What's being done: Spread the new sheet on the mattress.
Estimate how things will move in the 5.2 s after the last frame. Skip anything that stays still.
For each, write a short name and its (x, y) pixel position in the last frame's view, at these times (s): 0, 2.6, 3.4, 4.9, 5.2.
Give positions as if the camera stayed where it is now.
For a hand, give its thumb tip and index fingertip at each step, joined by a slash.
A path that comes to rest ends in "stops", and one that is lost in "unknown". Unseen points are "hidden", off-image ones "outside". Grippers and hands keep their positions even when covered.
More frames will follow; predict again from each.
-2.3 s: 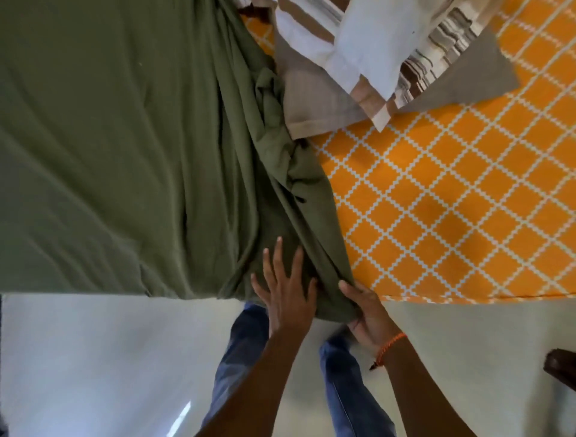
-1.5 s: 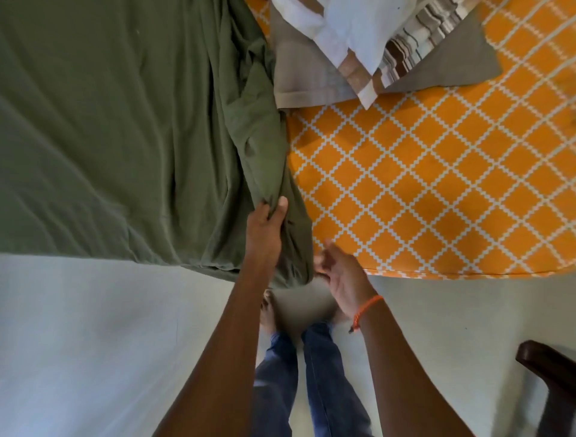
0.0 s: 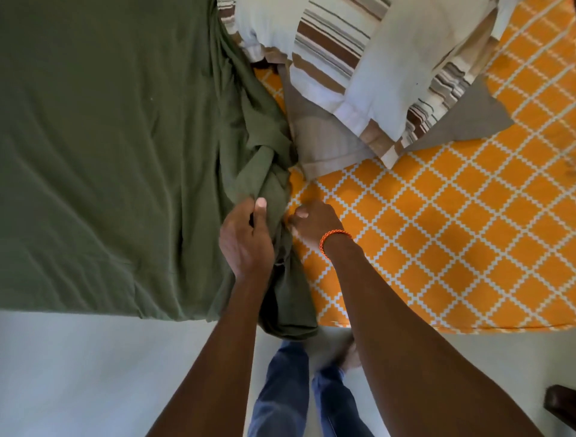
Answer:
olive green bed sheet: (135, 162) (277, 244) (203, 238) hidden hidden
left hand: (255, 199)/(252, 225) (355, 336)/(361, 338) (334, 333)/(342, 329) unknown
right hand: (294, 219)/(297, 224) (473, 280)/(473, 250) (353, 306)/(341, 302) unknown

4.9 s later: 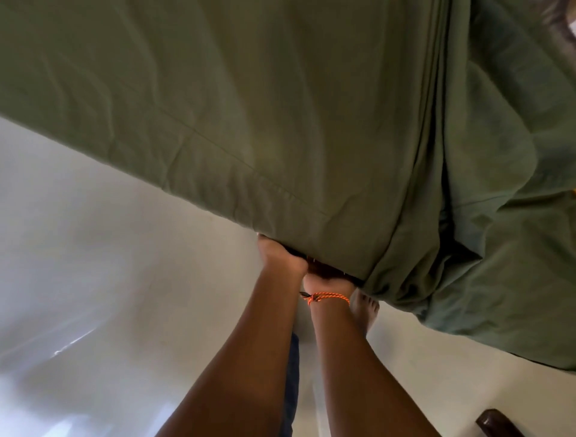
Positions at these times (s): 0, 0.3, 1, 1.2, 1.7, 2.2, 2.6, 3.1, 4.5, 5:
olive green bed sheet: hidden hidden (331, 125) (413, 157) (484, 192) outside outside outside outside outside

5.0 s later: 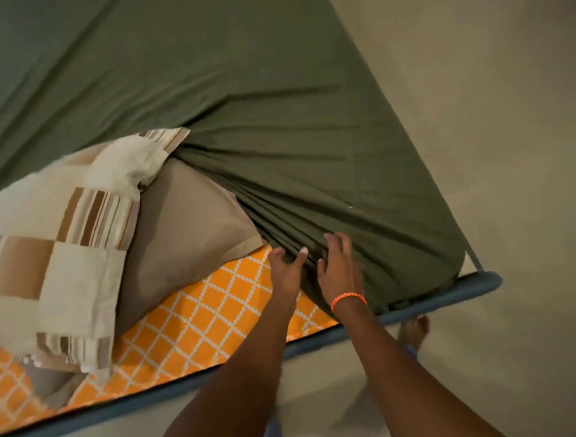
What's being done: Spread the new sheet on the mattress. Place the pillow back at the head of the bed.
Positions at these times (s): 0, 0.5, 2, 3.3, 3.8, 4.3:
olive green bed sheet: (261, 90) (292, 127) (176, 118) stops
cream and brown patchwork pillow: (68, 243) (68, 243) (68, 243) (74, 257) (121, 208) (181, 92)
left hand: (307, 252)/(289, 252) (311, 283)/(302, 291) outside (108, 167)/(130, 199) (133, 112)/(126, 149) outside/(146, 17)
right hand: (323, 261)/(326, 240) (375, 276)/(363, 270) outside (200, 141)/(203, 141) (109, 98)/(104, 110) (98, 4)/(132, 36)

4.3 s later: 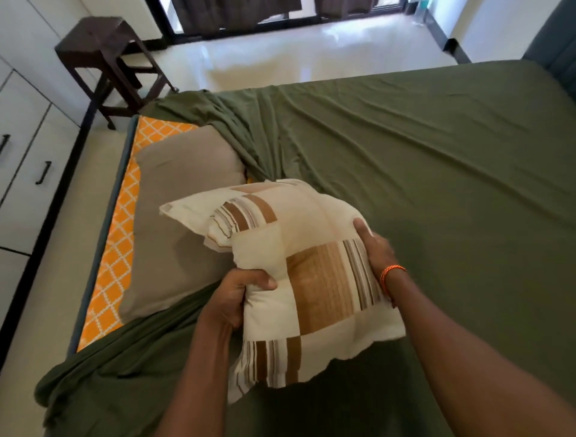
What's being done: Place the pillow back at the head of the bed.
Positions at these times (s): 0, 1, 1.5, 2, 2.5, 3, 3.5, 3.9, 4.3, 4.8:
olive green bed sheet: (423, 198) (423, 198) (287, 248) (262, 277) (247, 286) (261, 294) (258, 318) (252, 329) (241, 355) (251, 370)
cream and brown patchwork pillow: (301, 275) (401, 298) stops
left hand: (275, 293)/(286, 271) (301, 273)/(274, 271) (254, 284)/(250, 284) (227, 300)/(227, 298) (206, 337)/(205, 342) (213, 342)/(211, 344) (212, 354)/(201, 344) (175, 394)/(174, 399) (174, 407)/(171, 404) (189, 432)/(190, 431)
right hand: (358, 216)/(352, 239) (346, 279)/(340, 272) (267, 296)/(273, 277) (244, 302)/(242, 304) (226, 332)/(225, 332) (231, 335)/(229, 337) (223, 388)/(224, 380) (197, 407)/(196, 408) (195, 424)/(192, 421) outside

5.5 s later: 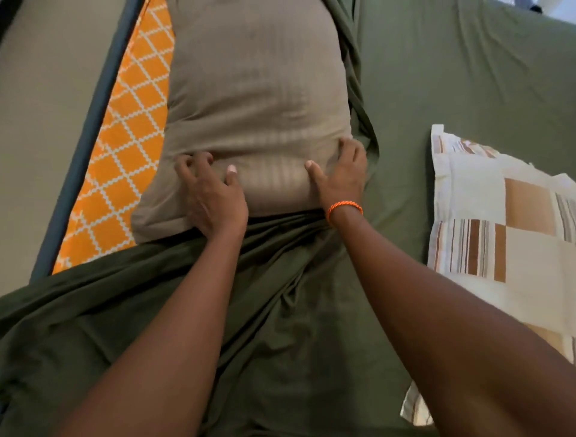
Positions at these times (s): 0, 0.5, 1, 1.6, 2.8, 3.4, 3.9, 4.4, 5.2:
olive green bed sheet: (387, 216) (387, 216) (387, 216) (387, 216) (307, 237) (208, 289) (360, 189) stops
plain taupe pillow: (256, 113) (239, 95) (299, 72) (498, 268) (516, 233) stops
left hand: (232, 165)/(209, 156) (196, 110)/(170, 111) (297, 78)/(261, 64) outside/(541, 312) (46, 291)/(48, 295) outside unknown
right hand: (311, 164)/(342, 147) (301, 140)/(308, 94) (426, 120)/(446, 52) outside (114, 287)/(142, 243) outside unknown

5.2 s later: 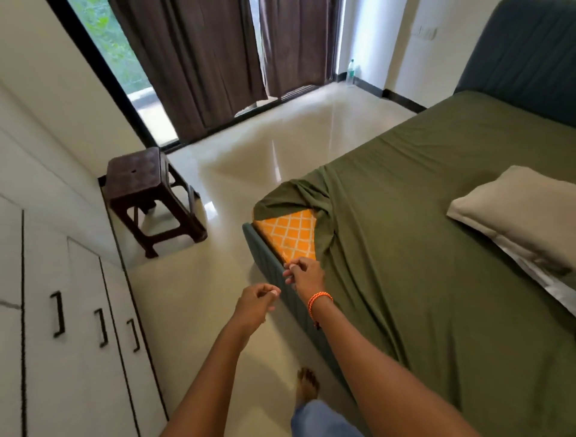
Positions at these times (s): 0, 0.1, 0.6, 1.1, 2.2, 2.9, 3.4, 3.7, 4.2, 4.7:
olive green bed sheet: (432, 252) (432, 252) (432, 252) (432, 252) (313, 208) (313, 205) (310, 210) (312, 211) (323, 219) (319, 218)
left hand: (273, 289)/(280, 291) (264, 254)/(270, 255) (254, 185)/(259, 189) (281, 195)/(287, 193) (264, 199)/(270, 196) (234, 215)/(230, 216) (246, 215)/(254, 212) (245, 210)/(245, 211) (247, 215)/(245, 217) (248, 215)/(249, 219)
right hand: (294, 267)/(285, 268) (287, 242)/(279, 242) (278, 204)/(272, 203) (297, 206)/(299, 203) (252, 221)/(254, 218) (259, 229)/(263, 231) (246, 234)/(247, 231) (251, 228)/(255, 230) (251, 222)/(258, 232) (244, 226)/(254, 226)

